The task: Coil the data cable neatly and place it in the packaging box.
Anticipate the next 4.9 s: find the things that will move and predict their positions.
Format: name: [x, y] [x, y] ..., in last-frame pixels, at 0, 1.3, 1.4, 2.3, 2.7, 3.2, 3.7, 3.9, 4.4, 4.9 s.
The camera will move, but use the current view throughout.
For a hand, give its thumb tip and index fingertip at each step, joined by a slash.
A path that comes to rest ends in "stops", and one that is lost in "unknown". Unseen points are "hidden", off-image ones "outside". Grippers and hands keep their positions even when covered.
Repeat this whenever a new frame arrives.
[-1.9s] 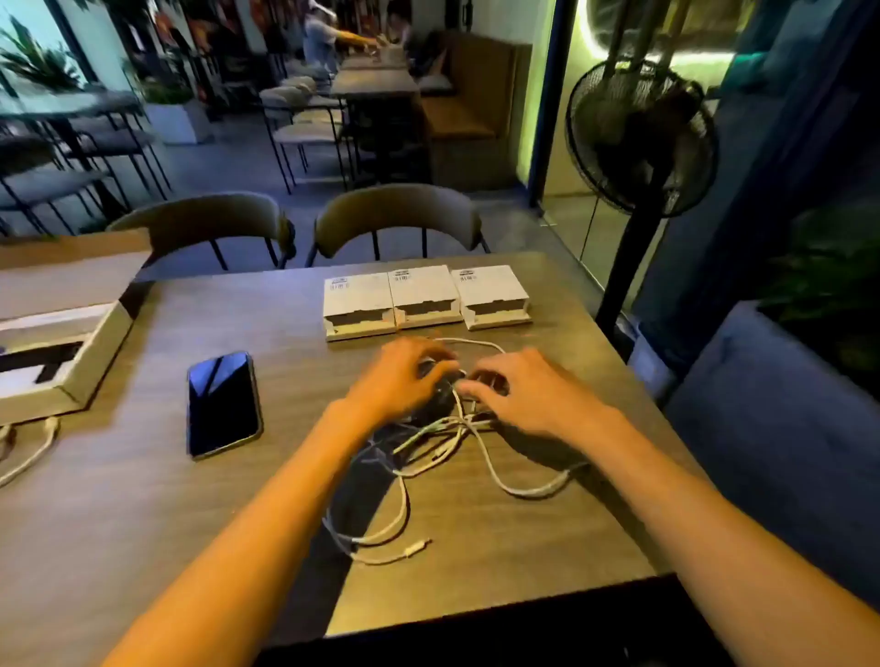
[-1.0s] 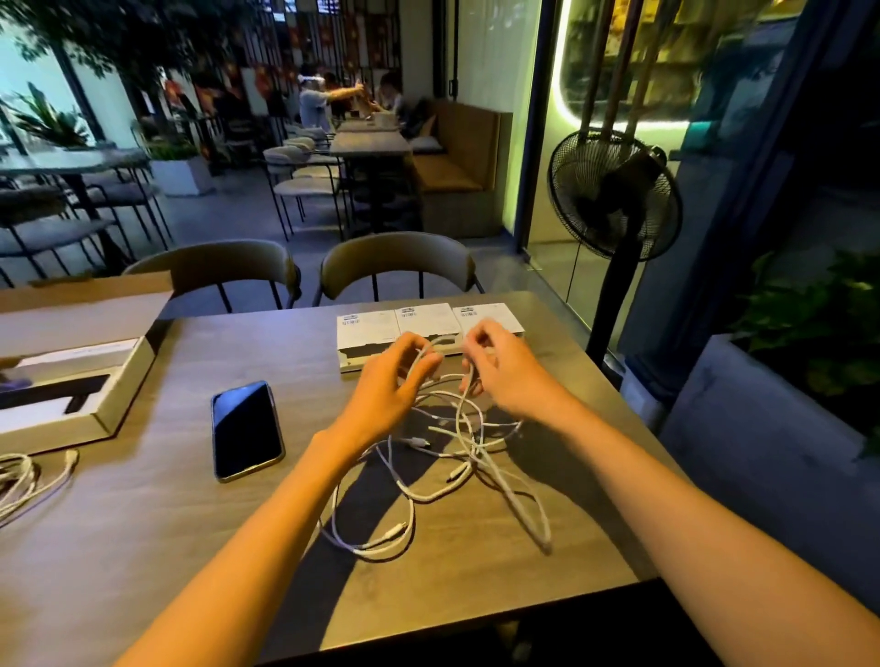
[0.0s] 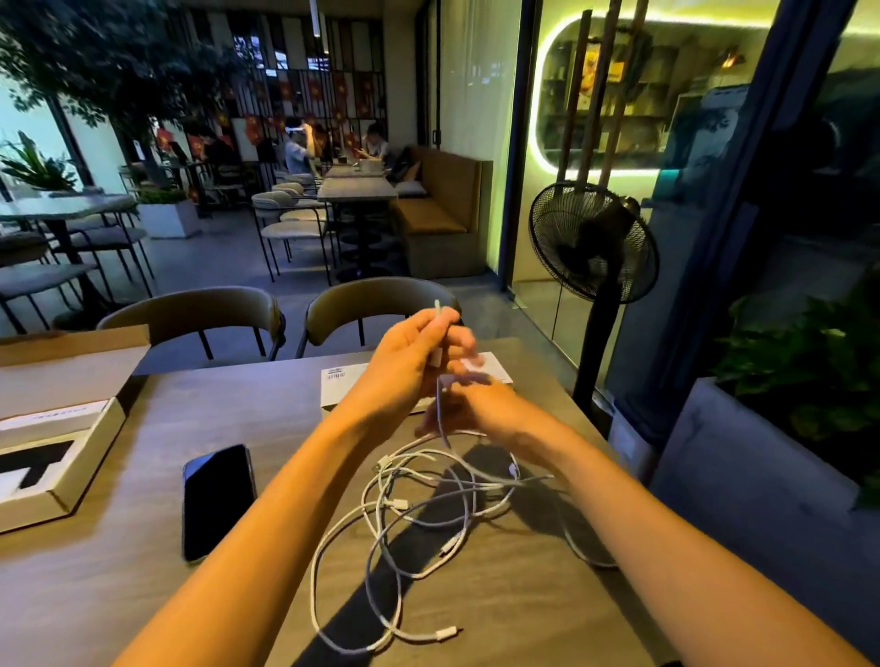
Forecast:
white braided data cable: [443, 413] [443, 337] [426, 352] [435, 361] [411, 314] [435, 384] [423, 355] [428, 360] [454, 376] [439, 370]
left hand: [450, 315]/[469, 343] [432, 310]/[448, 347] [414, 298]/[440, 322] [424, 333]/[426, 377] [383, 276]/[401, 305] [432, 344]/[423, 386] [394, 324]/[435, 361] [389, 315]/[423, 335] [445, 352]/[461, 343] [426, 363]/[425, 356]
right hand: [440, 380]/[422, 395] [454, 334]/[451, 373] [434, 388]/[425, 421] [428, 344]/[435, 354] [438, 388]/[424, 413] [458, 355]/[444, 350] [435, 347]/[415, 351] [433, 359]/[439, 333] [451, 361]/[464, 335] [437, 371]/[441, 353]

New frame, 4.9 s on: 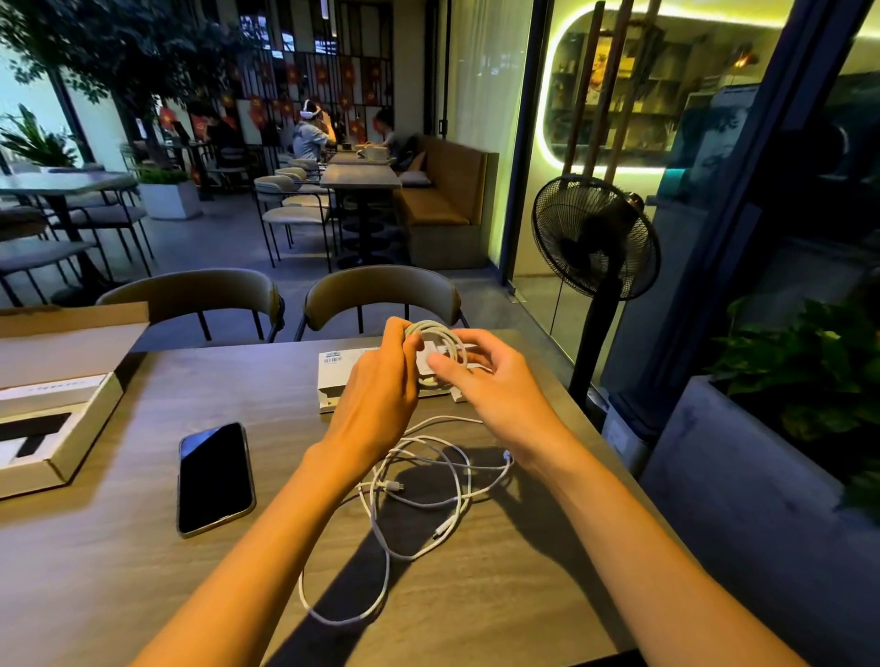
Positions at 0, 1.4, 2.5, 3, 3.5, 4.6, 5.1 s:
white braided data cable: [436, 353] [443, 358] [460, 367] [462, 381] [466, 403] [474, 391] [468, 397]
left hand: [423, 346]/[422, 339] [438, 361]/[441, 361] [452, 374]/[452, 368] [459, 382]/[466, 376] [452, 375]/[464, 399] [459, 395]/[473, 393] [455, 398]/[466, 377]
right hand: [434, 354]/[439, 337] [453, 371]/[452, 352] [469, 378]/[472, 378] [467, 395]/[468, 386] [470, 412]/[469, 399] [494, 388]/[492, 368] [493, 386]/[490, 360]

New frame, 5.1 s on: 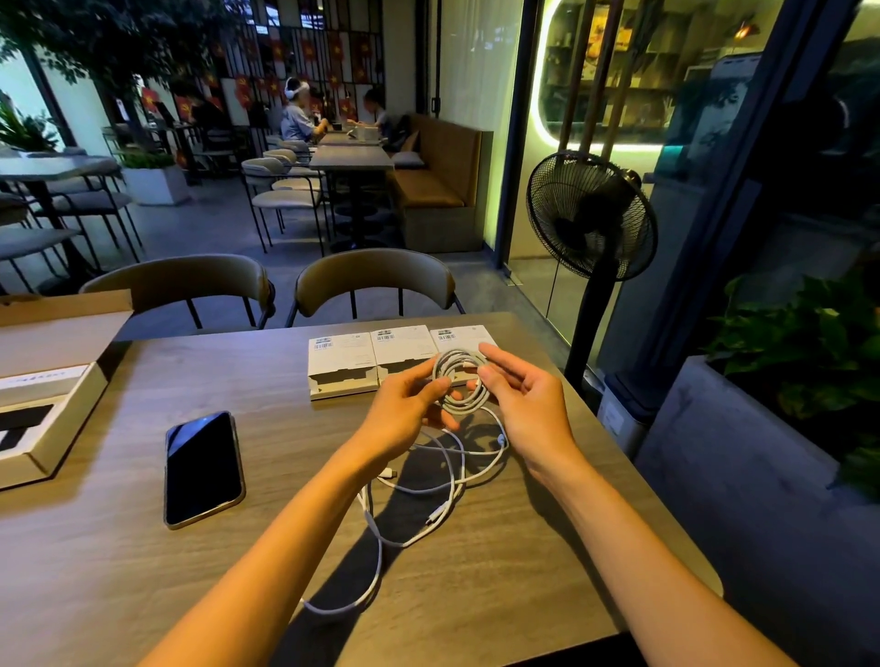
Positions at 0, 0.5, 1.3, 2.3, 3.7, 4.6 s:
white braided data cable: [461, 381] [460, 389] [458, 414] [462, 416] [484, 373] [533, 348]
small white packaging box: [467, 341] [467, 341] [467, 341] [467, 341] [467, 341] [488, 350]
left hand: [447, 382]/[458, 361] [444, 379]/[460, 367] [450, 386]/[454, 417] [451, 400]/[454, 393] [423, 403]/[428, 395] [494, 392]/[499, 365]
right hand: [485, 369]/[483, 343] [482, 380]/[476, 354] [477, 396]/[462, 376] [467, 382]/[461, 403] [495, 381]/[493, 379] [548, 358]/[544, 354]

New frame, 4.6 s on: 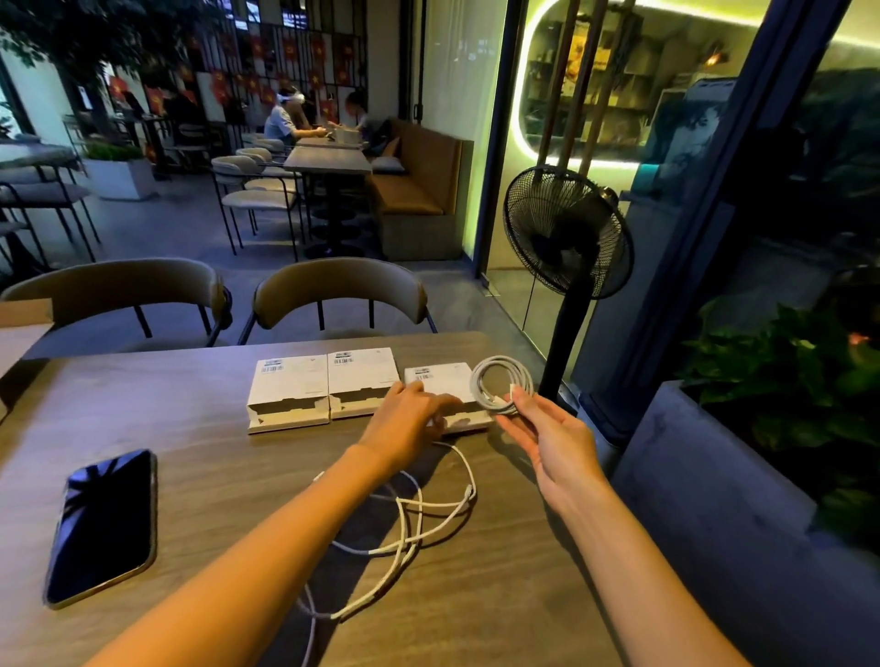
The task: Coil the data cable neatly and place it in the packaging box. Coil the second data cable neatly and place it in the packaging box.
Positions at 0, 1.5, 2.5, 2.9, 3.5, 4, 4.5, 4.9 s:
white USB data cable: [433, 495] [433, 495] [433, 495] [433, 495] [413, 450] [402, 383] [479, 307] [518, 389]
short white data cable: [351, 557] [351, 557] [351, 557] [351, 557] [293, 580] [322, 544] [328, 516] [290, 568]
small white packaging box: [445, 392] [481, 484] [476, 501] [495, 445] [432, 474] stops
left hand: [458, 428]/[465, 397] [452, 395]/[448, 382] [442, 431]/[444, 393] [437, 444]/[428, 404] [414, 428]/[409, 422] [375, 469]/[390, 437] [354, 453]/[356, 446] [382, 387]/[404, 363]
right hand: [517, 396]/[513, 389] [503, 457]/[498, 412] [500, 448]/[510, 398] [524, 433]/[521, 420] [472, 399]/[461, 389] [433, 354]/[421, 358] [560, 297]/[542, 300] [409, 400]/[393, 317]

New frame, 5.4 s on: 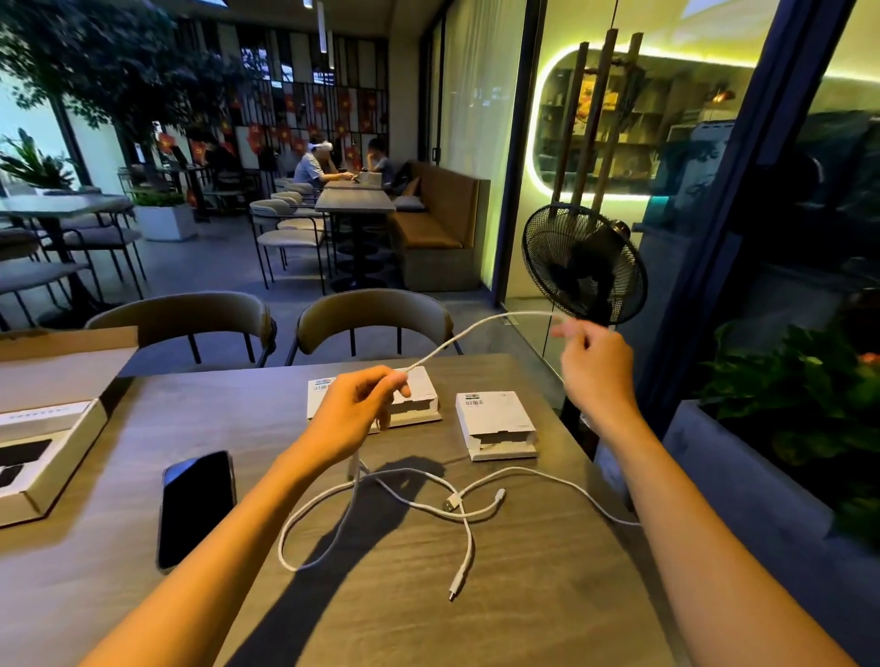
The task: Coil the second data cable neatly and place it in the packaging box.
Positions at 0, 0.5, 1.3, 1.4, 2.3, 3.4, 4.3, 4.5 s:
white USB data cable: [509, 315] [474, 355] [434, 384] [457, 388] [422, 396] [420, 414] [467, 430] [465, 397]
left hand: [401, 372]/[410, 392] [450, 370]/[462, 407] [428, 371]/[443, 370] [436, 378]/[451, 405] [421, 354]/[440, 373] [427, 374]/[432, 386] [432, 389]/[414, 421] [418, 372]/[411, 393]
right hand: [573, 321]/[551, 327] [489, 358]/[481, 377] [427, 397]/[440, 419] [445, 379]/[466, 385] [412, 450]/[409, 470] [391, 490]/[399, 491] [464, 484]/[473, 492] [476, 384]/[468, 439]

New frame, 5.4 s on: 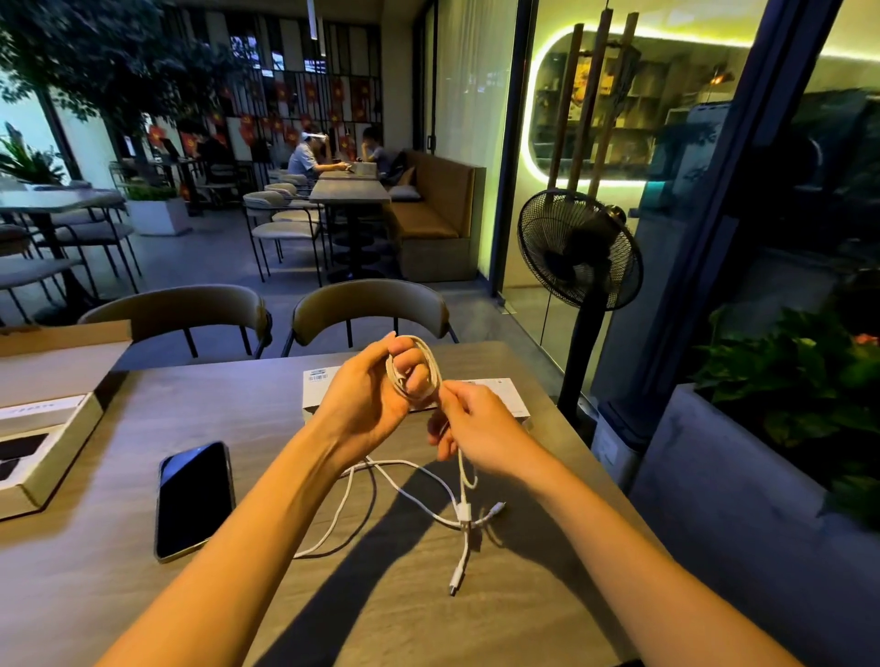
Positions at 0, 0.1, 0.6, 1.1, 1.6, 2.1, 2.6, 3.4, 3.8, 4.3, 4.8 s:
white USB data cable: [415, 371] [409, 373] [433, 400] [417, 356] [418, 386] [434, 417] [441, 415] [466, 413] [464, 406] stops
left hand: [397, 332]/[405, 351] [397, 327]/[415, 344] [420, 387]/[416, 408] [402, 322]/[413, 357] [425, 368]/[430, 398] [434, 367]/[435, 413] [414, 351]/[441, 393] [457, 375]/[462, 377] [462, 377]/[456, 366] [434, 358]/[431, 357] [433, 364]/[432, 370]
right hand: [438, 391]/[423, 412] [420, 424]/[406, 431] [468, 399]/[440, 380] [441, 400]/[419, 418] [430, 423]/[411, 416] [426, 395]/[415, 392] [442, 387]/[424, 373] [466, 372]/[482, 357] [468, 359]/[459, 366] [461, 379]/[453, 369] [464, 384]/[456, 369]

